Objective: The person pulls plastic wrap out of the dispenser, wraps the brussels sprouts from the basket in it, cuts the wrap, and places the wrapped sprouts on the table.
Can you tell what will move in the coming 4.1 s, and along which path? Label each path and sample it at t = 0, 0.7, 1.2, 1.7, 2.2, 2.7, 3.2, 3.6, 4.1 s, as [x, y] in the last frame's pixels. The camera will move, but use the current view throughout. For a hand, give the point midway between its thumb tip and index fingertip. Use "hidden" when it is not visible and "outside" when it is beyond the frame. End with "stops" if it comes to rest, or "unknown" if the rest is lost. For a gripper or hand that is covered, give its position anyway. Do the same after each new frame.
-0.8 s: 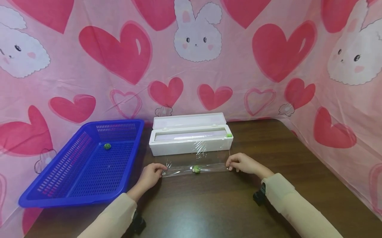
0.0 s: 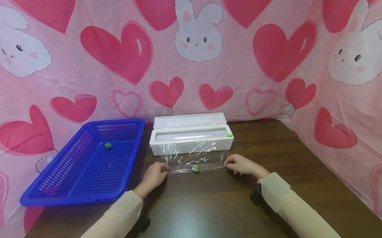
left hand: [166, 174] [164, 172] [161, 173] [160, 175] [160, 175] [159, 175] [174, 172] [194, 172] [196, 169]
right hand: [226, 168] [227, 167] [227, 168] [227, 167] [228, 166] [231, 167] [224, 164] [208, 167] [200, 167]

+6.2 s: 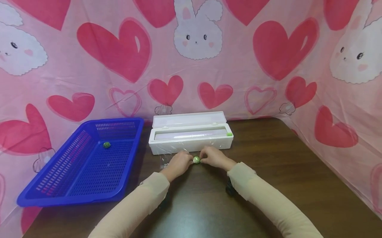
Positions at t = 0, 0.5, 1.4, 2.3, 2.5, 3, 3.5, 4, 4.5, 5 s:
clear plastic wrap sheet: [195, 157] [195, 157] [195, 158] [179, 160] stops
left hand: [193, 164] [192, 164] [190, 164] [195, 151] [202, 144] [217, 137] [229, 135] [231, 134] [227, 136] [226, 136]
right hand: [200, 162] [199, 162] [200, 163] [208, 149] [215, 140] [224, 132] stops

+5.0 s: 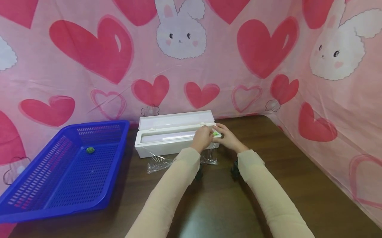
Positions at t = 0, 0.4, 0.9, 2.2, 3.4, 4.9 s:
green slide cutter tab: [215, 133] [215, 133] [214, 133] [193, 137] [154, 141] [139, 143]
left hand: [213, 135] [213, 136] [211, 137] [191, 138] [151, 144] [134, 145]

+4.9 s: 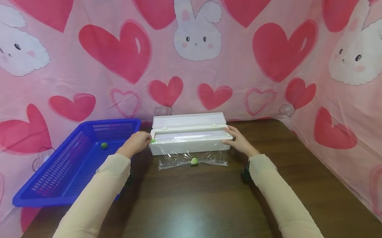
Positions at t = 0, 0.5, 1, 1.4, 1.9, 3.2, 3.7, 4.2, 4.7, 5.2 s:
clear plastic wrap sheet: [194, 159] [194, 159] [194, 159] [194, 158] [193, 158] [194, 159] [194, 162] [194, 168] [194, 169] [195, 171]
left hand: [148, 142] [156, 141] [161, 143] [160, 143] [160, 145] [162, 157] [162, 173] [161, 180] [161, 181] [168, 171]
right hand: [225, 135] [224, 135] [222, 139] [223, 140] [225, 141] [227, 150] [228, 161] [230, 167] [229, 166] [224, 160]

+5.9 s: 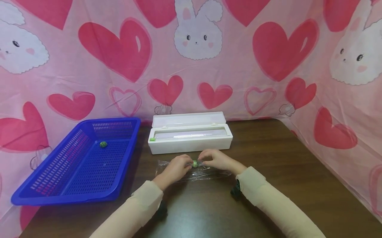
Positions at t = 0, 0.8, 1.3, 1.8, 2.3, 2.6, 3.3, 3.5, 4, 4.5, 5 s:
green brussels sprout: [195, 164] [194, 163] [195, 165] [193, 165] [194, 168] [194, 169] stops
left hand: [192, 167] [191, 168] [191, 167] [190, 166] [191, 172] [190, 174] [193, 169] [194, 172] [193, 176] [189, 174] [188, 175]
right hand: [200, 164] [197, 164] [198, 165] [197, 168] [198, 171] [198, 172] [195, 173] [196, 172] [196, 176] stops

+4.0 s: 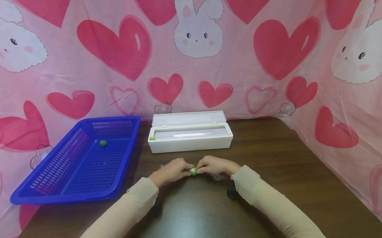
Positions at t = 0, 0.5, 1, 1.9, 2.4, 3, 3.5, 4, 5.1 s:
green brussels sprout: [193, 171] [193, 169] [193, 170] [195, 166] [196, 164] [196, 165] [194, 166] stops
clear plastic wrap sheet: [193, 171] [193, 170] [193, 170] [195, 166] [196, 164] [196, 165] [194, 166] [191, 165] [190, 162]
left hand: [193, 175] [189, 173] [189, 174] [191, 167] [194, 175] [192, 164] stops
right hand: [196, 175] [199, 173] [199, 175] [199, 171] [200, 170] [199, 174] [198, 169] [196, 172] [193, 166]

